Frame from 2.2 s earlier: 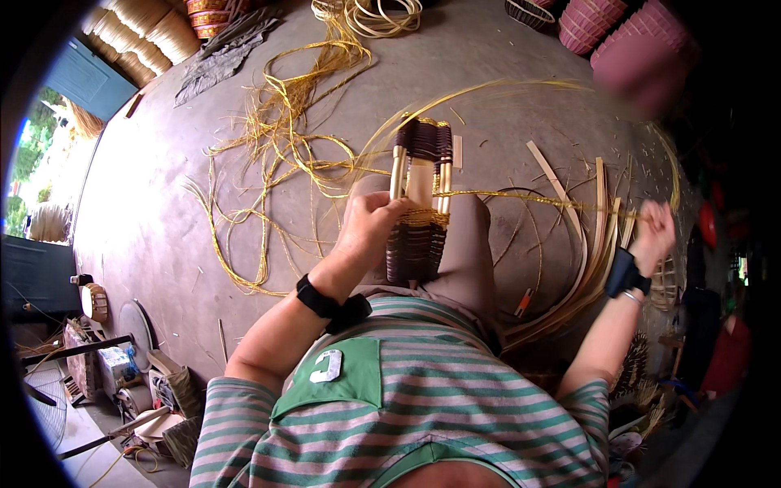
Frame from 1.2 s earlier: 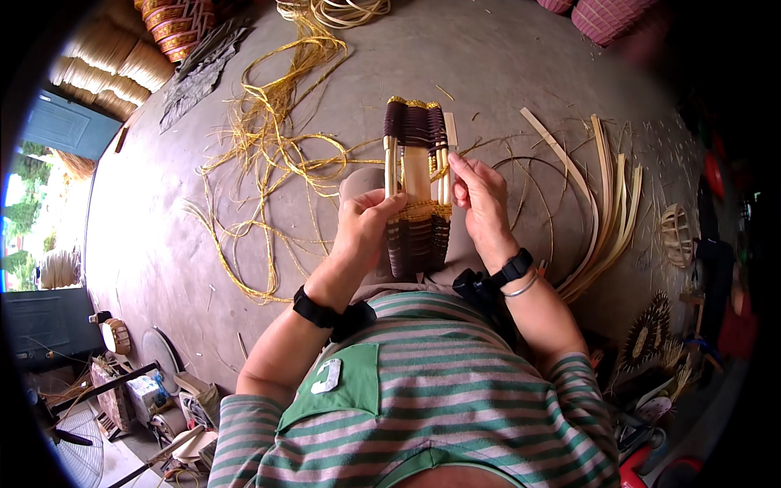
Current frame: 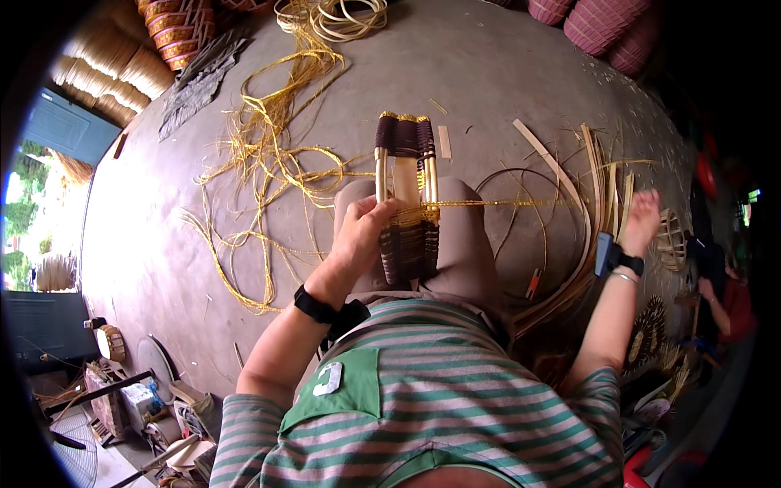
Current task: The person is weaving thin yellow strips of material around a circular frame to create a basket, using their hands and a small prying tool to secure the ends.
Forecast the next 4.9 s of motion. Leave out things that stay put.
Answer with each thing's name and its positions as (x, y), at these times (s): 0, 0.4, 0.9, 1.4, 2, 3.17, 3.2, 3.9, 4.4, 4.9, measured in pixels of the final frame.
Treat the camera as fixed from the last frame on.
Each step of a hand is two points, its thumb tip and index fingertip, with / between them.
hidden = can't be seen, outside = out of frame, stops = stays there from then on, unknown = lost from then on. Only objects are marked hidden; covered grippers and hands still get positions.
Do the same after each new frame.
brown and yellow woven basket: (406, 198) (403, 200) (399, 199) (408, 196) (403, 194) (390, 181) (392, 180) (394, 180) (389, 182) (399, 170)
yellow weaving strand: (519, 203) (456, 198) (415, 200) (449, 200) (443, 209) (409, 216) (410, 214) (409, 208) (400, 194) (397, 179)
left hand: (396, 203)/(406, 211) (388, 196)/(400, 201) (380, 188)/(399, 200) (387, 194)/(403, 205) (388, 202)/(402, 213) (356, 217)/(372, 217) (355, 218)/(371, 218) (355, 213)/(374, 212) (364, 211)/(380, 211) (373, 179)/(380, 180)
right hand: (653, 197)/(650, 195) (453, 219)/(453, 216) (422, 202)/(422, 198) (467, 194)/(451, 206) (451, 199)/(441, 199) (394, 177)/(394, 189) (393, 178)/(394, 189) (413, 171)/(403, 175) (405, 185)/(417, 195) (395, 206)/(403, 207)

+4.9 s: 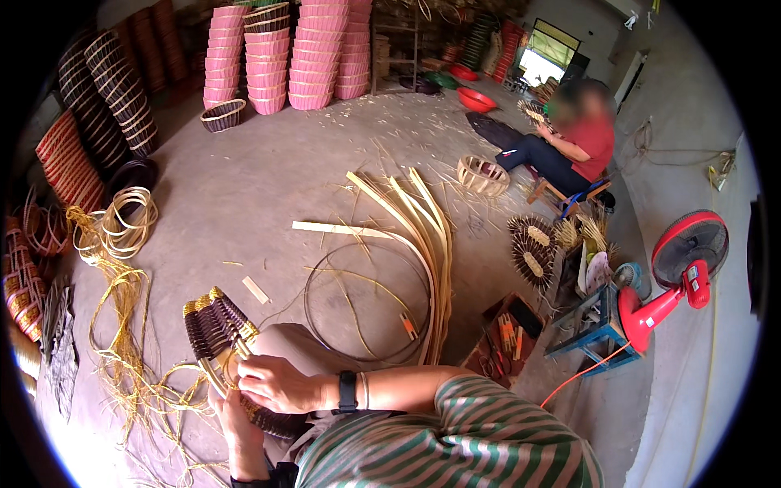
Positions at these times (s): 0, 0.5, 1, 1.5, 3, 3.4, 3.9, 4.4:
yellow weaving strand: (232, 372) (228, 371) (228, 371) (206, 426) (209, 415) (213, 418) (198, 372) (200, 387)
left hand: (223, 378)/(229, 373) (225, 375)/(229, 374) (219, 390)/(231, 381) (165, 447)/(166, 450) (229, 405)/(235, 388) (227, 412)/(233, 397) (210, 359)/(222, 355) (208, 379)/(217, 371)
right hand: (248, 392)/(252, 389) (250, 402)/(257, 398) (253, 400)/(257, 397) (256, 394)/(261, 391) (247, 397)/(237, 390) (248, 403)/(253, 401) (248, 328)/(243, 344) (244, 342)/(247, 355)

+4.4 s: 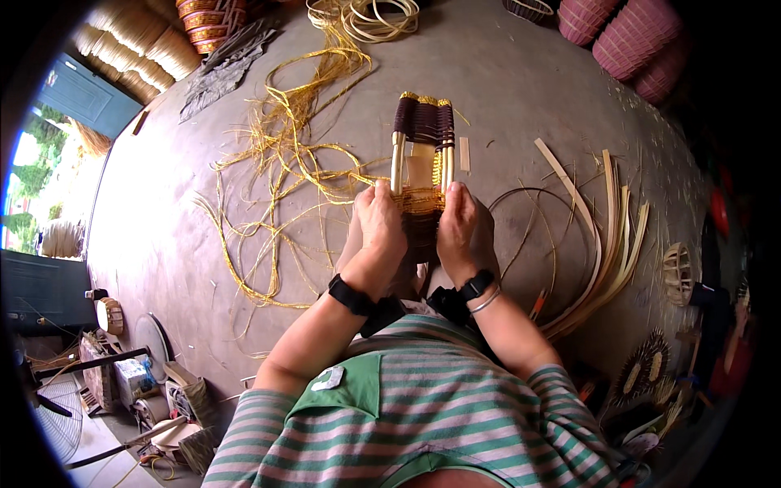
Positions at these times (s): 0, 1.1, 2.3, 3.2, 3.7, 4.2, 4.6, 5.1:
yellow weaving strand: (364, 181) (359, 187) (361, 182) (358, 184) (364, 141) (445, 183) (430, 181) (395, 159)
left hand: (380, 181)/(393, 182) (375, 182)/(388, 187) (375, 177)/(389, 179) (408, 190)/(398, 190) (415, 193)/(402, 181) (417, 179)/(412, 183) (416, 183)/(407, 182) (408, 187)/(386, 181)
right hand: (454, 185)/(442, 197) (423, 172)/(426, 178) (442, 191)/(436, 192) (479, 177)/(477, 168) (407, 154)/(403, 148) (488, 168)/(476, 165) (438, 109)/(432, 114) (467, 164)/(464, 171)

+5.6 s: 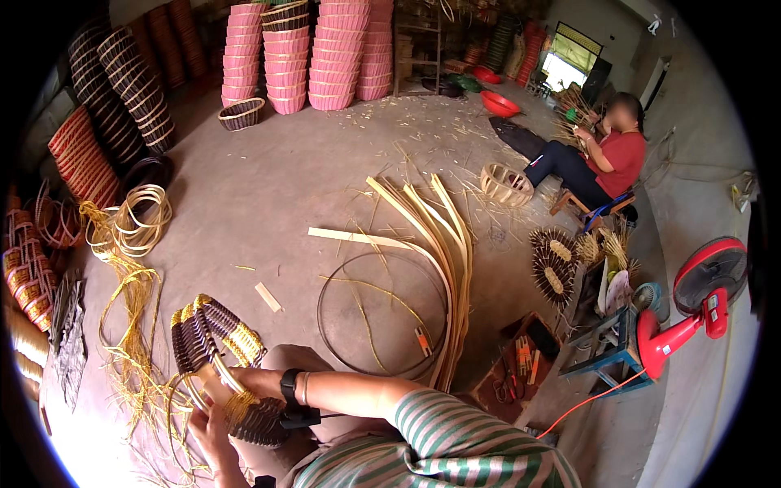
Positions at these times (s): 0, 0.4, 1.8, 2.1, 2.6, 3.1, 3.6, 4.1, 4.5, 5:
brown and yellow woven basket: (229, 372) (226, 372) (185, 413) (206, 392) (237, 392) (236, 393) (239, 392) (236, 398) (237, 395) (207, 396)
yellow weaving strand: (189, 388) (221, 363) (373, 320) (282, 326) (279, 391) (272, 373) (274, 391) (257, 403) (246, 396) (276, 308)
left hand: (211, 405)/(213, 405) (219, 413)/(217, 402) (157, 460)/(139, 442) (203, 405)/(207, 402) (243, 415)/(249, 409) (240, 417)/(233, 394) (239, 419)/(240, 402) (238, 415)/(243, 397) (237, 409)/(242, 396) (180, 389)/(189, 385)
right hand: (214, 375)/(210, 384) (239, 354)/(241, 361) (505, 244)/(509, 241) (456, 214)/(480, 210) (254, 367)/(245, 382) (264, 364)/(259, 373) (251, 368)/(246, 374) (263, 398)/(252, 395) (262, 398)/(260, 398) (378, 222)/(377, 217)

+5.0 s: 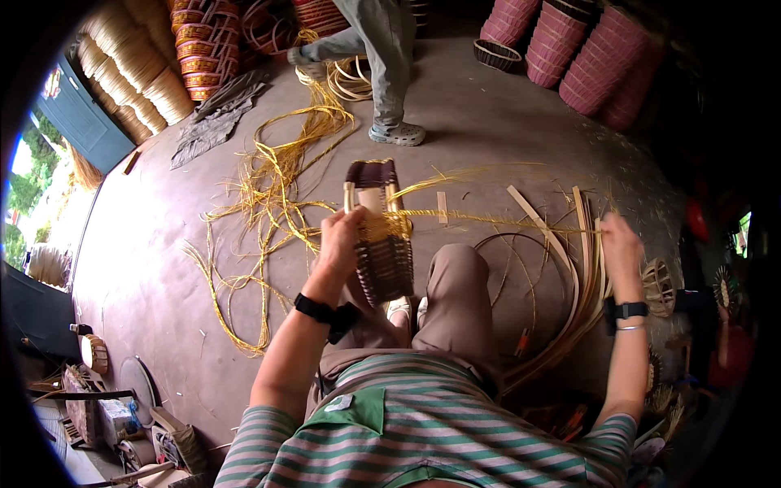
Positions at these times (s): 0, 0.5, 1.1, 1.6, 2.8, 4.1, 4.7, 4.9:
brown and yellow woven basket: (379, 232) (397, 223) (383, 236) (419, 252) (416, 246) (413, 239) (415, 240) (424, 240)
yellow weaving strand: (488, 220) (533, 242) (515, 237) (442, 251) (446, 266) (439, 260) (440, 244) (436, 246)
left hand: (361, 208)/(369, 212) (373, 213)/(373, 220) (363, 216)/(369, 222) (407, 253)/(415, 257) (404, 251)/(415, 248) (403, 254)/(420, 257) (407, 257)/(426, 264) (422, 267)/(435, 269)
right hand: (608, 229)/(609, 225) (669, 286)/(668, 282) (670, 320)/(675, 318) (441, 259)/(444, 249) (470, 261)/(454, 264) (439, 233)/(426, 233) (442, 234)/(442, 247) (436, 242)/(446, 258)

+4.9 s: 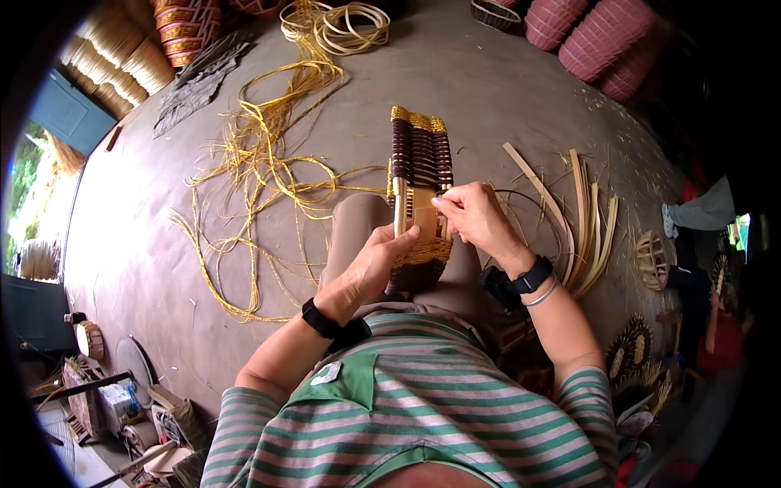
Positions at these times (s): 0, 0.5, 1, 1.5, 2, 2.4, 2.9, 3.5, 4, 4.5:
brown and yellow woven basket: (421, 198) (433, 203) (428, 208) (425, 199) (424, 203) (425, 205) (424, 206) (428, 207) (424, 218) (424, 192)
yellow weaving strand: (434, 205) (450, 230) (451, 227) (427, 216) (423, 217) (407, 225) (282, 242) (300, 240) (351, 233) (356, 185)
left hand: (419, 227)/(433, 229) (442, 251)/(453, 251) (434, 238)/(450, 243) (408, 223)/(426, 231) (398, 208)/(408, 223) (402, 222)/(409, 225) (142, 249)/(143, 243) (184, 236)/(196, 222) (384, 228)/(401, 227) (384, 183)/(394, 186)
right hand: (435, 200)/(445, 218) (452, 220)/(464, 237) (460, 224)/(458, 234) (429, 238)/(424, 231) (426, 246)/(421, 243) (427, 243)/(421, 242) (430, 245)/(427, 241) (426, 231)/(429, 234) (423, 238)/(427, 238) (460, 195)/(437, 198)

